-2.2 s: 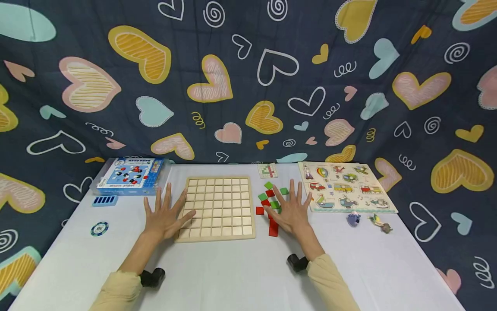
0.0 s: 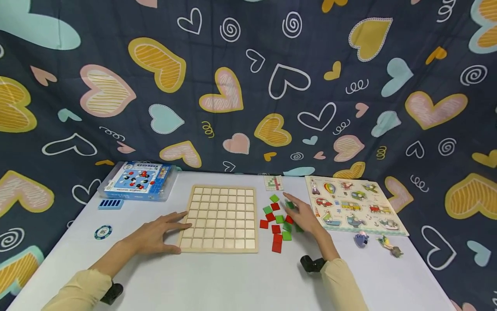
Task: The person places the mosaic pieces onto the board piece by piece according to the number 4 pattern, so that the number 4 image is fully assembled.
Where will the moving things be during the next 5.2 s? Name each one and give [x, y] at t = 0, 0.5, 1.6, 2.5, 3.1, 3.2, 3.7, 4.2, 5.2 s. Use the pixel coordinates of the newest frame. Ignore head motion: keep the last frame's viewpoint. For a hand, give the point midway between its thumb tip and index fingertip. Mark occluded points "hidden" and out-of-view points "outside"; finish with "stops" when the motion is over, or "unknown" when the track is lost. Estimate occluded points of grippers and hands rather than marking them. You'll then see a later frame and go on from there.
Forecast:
dark green square tile: [290, 205] [290, 205] [283, 200] [253, 193] [237, 192] [235, 192] stops
right hand: [281, 202] [288, 203] [285, 198] [253, 192] [237, 189] [236, 189] [234, 189] [267, 189] [270, 196]

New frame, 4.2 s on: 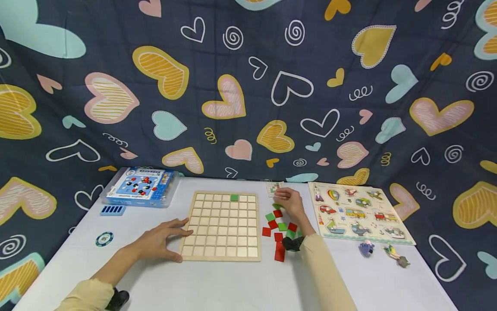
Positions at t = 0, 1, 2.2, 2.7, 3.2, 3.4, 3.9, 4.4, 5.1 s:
light green square tile: [276, 206] [273, 205] [251, 202] [235, 204] [228, 205] stops
right hand: [270, 195] [273, 203] [252, 201] [235, 202] [227, 203] [227, 203] [228, 202] [256, 201] [296, 221]

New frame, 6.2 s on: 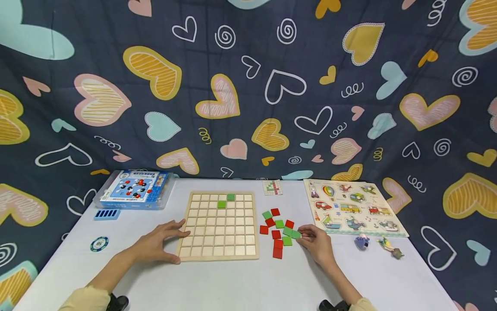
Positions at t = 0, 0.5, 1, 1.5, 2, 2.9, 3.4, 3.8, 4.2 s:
dark green square tile: [296, 234] [279, 226] [238, 217] [216, 211] [211, 212] stops
right hand: [294, 235] [277, 226] [237, 215] [215, 212] [211, 210] [280, 227] [288, 225] [288, 229] [285, 229]

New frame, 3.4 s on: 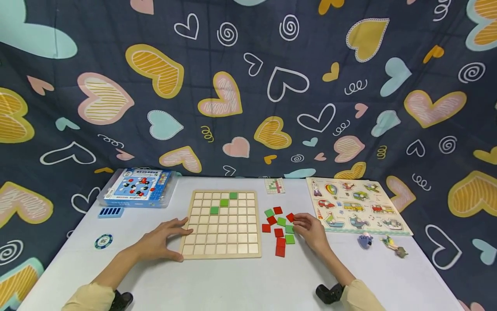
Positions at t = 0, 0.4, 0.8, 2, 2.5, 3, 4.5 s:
dark green square tile: [290, 229] [290, 229] [290, 227] [253, 217] [223, 217] [208, 218] [204, 220]
right hand: [291, 223] [290, 227] [288, 228] [252, 216] [221, 217] [206, 218] [286, 236]

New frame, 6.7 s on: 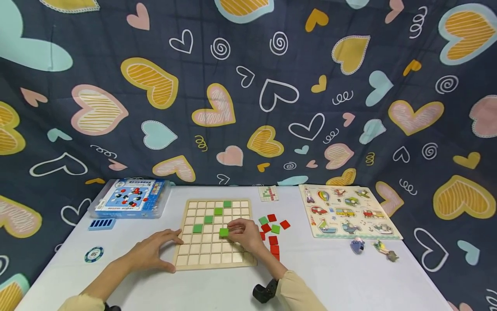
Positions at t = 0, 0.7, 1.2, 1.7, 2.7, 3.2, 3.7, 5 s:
light green square tile: [224, 232] [205, 237] [200, 237] stops
light green square tile: [276, 229] [276, 229] [276, 229] [276, 229] [276, 229] [275, 229] [275, 227] [232, 235]
right hand: [224, 232] [205, 235] [200, 236] [197, 235] [278, 230] [276, 229] [275, 228] [233, 235]

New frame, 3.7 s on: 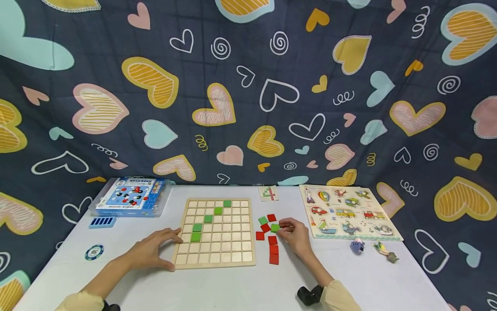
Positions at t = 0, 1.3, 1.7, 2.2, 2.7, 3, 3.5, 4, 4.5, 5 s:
light green square tile: [275, 227] [232, 234] [217, 236] [211, 236] [206, 237] stops
right hand: [275, 228] [233, 234] [217, 235] [211, 236] [206, 236] [209, 235] [250, 220] [262, 216] [259, 217] [252, 222]

